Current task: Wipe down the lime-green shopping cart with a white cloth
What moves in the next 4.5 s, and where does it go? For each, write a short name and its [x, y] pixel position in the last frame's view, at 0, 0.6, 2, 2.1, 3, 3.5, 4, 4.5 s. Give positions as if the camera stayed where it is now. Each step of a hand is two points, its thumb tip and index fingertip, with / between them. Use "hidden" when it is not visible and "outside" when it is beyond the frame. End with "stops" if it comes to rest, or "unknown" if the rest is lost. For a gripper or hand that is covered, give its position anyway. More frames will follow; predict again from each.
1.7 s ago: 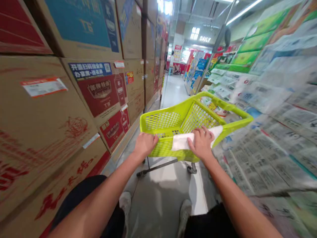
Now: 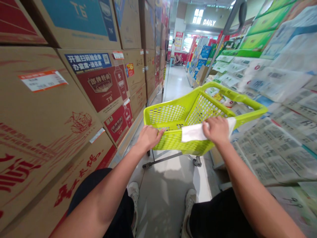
lime-green shopping cart: [194, 120] [194, 121] [193, 121] [194, 121] [182, 121] [174, 120] [188, 116] [191, 113]
white cloth: [206, 131] [192, 134] [218, 129] [213, 132] [215, 128] [208, 135] [190, 138] [191, 130]
left hand: [165, 130]/[157, 137] [165, 132]/[160, 136] [162, 139]/[157, 139] [161, 138]/[156, 139] [147, 117]/[148, 113] [169, 123]/[170, 124] [168, 118]/[169, 115] [164, 107]/[162, 102]
right hand: [203, 124]/[205, 126] [192, 130]/[194, 128] [219, 122]/[221, 126] [211, 126]/[213, 128] [236, 123]/[234, 119] [240, 127]/[231, 126] [210, 126]/[208, 128] [231, 106]/[230, 102]

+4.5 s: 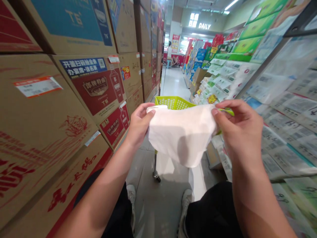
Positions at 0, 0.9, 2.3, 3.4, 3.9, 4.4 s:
lime-green shopping cart: [181, 116] [188, 122] [179, 121] [176, 121] [175, 120] [166, 119]
white cloth: [181, 132] [214, 135] [205, 131] [202, 129] [216, 128] [186, 141]
left hand: [156, 110]/[154, 105] [168, 118]/[173, 120] [155, 112]/[160, 120] [145, 109]/[152, 117] [139, 105]/[146, 115] [127, 111]/[123, 103]
right hand: [215, 109]/[215, 106] [209, 122]/[210, 122] [198, 128]/[200, 115] [196, 133]/[200, 116] [236, 122]/[227, 127] [202, 136]/[197, 133]

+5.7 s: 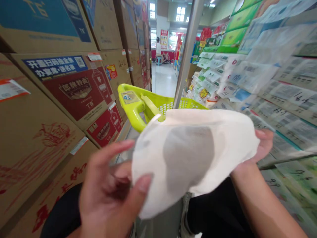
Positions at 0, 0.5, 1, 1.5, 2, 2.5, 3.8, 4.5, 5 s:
lime-green shopping cart: [161, 114] [161, 114] [161, 114] [161, 114] [169, 117] [169, 122] [163, 120] [155, 120] [155, 119]
white cloth: [193, 155] [216, 123] [197, 123] [197, 110] [187, 126] [186, 129] [176, 131] [170, 128] [182, 129]
left hand: [149, 169]/[134, 141] [207, 142]/[204, 125] [192, 145]/[193, 126] [198, 133]/[197, 117] [187, 132]/[185, 123] [175, 135]/[177, 121] [162, 129]/[162, 119] [160, 126]/[158, 115] [162, 128]/[159, 116]
right hand: [246, 122]/[216, 118] [236, 117]/[228, 109] [208, 113]/[205, 113] [203, 108]/[202, 105] [188, 117]/[184, 117] [176, 127]/[177, 127] [163, 126]/[171, 125] [156, 127]/[157, 121] [178, 121]/[177, 124]

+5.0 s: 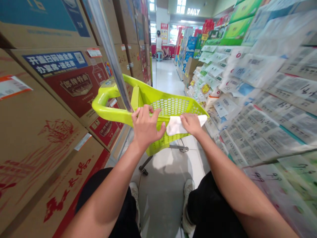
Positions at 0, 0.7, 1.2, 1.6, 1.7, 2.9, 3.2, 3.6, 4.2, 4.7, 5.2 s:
lime-green shopping cart: [158, 113] [156, 114] [155, 113] [153, 115] [153, 115] [150, 115] [149, 116] [149, 116] [150, 117] [152, 118] [154, 116]
white cloth: [183, 124] [185, 125] [184, 124] [172, 124] [170, 126] [165, 127] [174, 125] [167, 128] [173, 129] [180, 128] [185, 126]
left hand: [164, 123]/[161, 111] [162, 120]/[160, 109] [158, 121]/[157, 116] [160, 123]/[160, 116] [158, 122]/[159, 117] [153, 121]/[156, 117] [155, 122]/[156, 117] [157, 123]/[156, 121] [161, 127]/[162, 118] [163, 128]/[164, 119] [167, 131]/[165, 119]
right hand: [180, 116]/[179, 119] [182, 117]/[181, 119] [184, 116]/[184, 121] [160, 125]/[159, 120] [163, 124]/[162, 120] [164, 126]/[164, 119] [181, 118]/[182, 121] [170, 125]/[170, 122] [167, 121]/[169, 124] [169, 121]/[169, 125] [173, 127]/[178, 123]

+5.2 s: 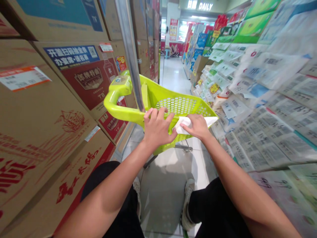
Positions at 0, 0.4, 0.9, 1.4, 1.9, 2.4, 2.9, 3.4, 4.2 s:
lime-green shopping cart: [166, 111] [166, 111] [166, 111] [160, 110] [158, 110] [162, 109] [164, 110] [167, 110] [155, 109]
white cloth: [192, 124] [194, 125] [181, 124] [190, 125] [172, 124] [178, 123] [193, 126] [179, 124] [169, 138]
left hand: [174, 128]/[173, 116] [167, 122]/[166, 113] [168, 122]/[168, 110] [156, 116]/[158, 112] [151, 117]/[157, 113] [161, 125]/[166, 113] [159, 122]/[166, 110] [163, 124]/[166, 111] [144, 105]/[132, 98]
right hand: [180, 125]/[184, 121] [185, 123]/[189, 122] [165, 119]/[173, 118] [186, 122]/[191, 122] [165, 121]/[172, 119] [161, 120]/[172, 117] [185, 123]/[192, 122] [171, 121]/[177, 121] [179, 141]/[182, 137]

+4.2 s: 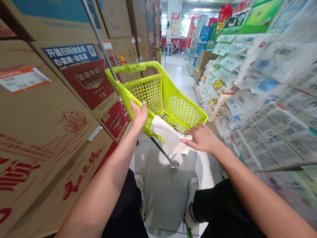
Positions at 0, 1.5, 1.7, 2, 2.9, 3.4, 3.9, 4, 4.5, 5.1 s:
lime-green shopping cart: [156, 107] [166, 105] [167, 105] [171, 105] [179, 106] [174, 106] stops
white cloth: [171, 137] [172, 141] [172, 140] [174, 141] [177, 147] [163, 147] [161, 143] [163, 140] [182, 133] [188, 126]
left hand: [145, 103]/[133, 97] [155, 128]/[151, 111] [153, 126]/[150, 112] [153, 124]/[151, 113] [161, 129]/[158, 117] [145, 120]/[144, 107] [154, 131]/[149, 136] [154, 131]/[149, 137] [173, 147]/[167, 140] [171, 154]/[164, 151]
right hand: [181, 140]/[185, 136] [155, 141]/[161, 138] [162, 140]/[169, 138] [166, 142]/[172, 139] [158, 143]/[163, 140] [167, 144]/[169, 137] [172, 132]/[173, 132] [174, 126]/[175, 130] [189, 111]/[189, 103] [177, 131]/[178, 135]

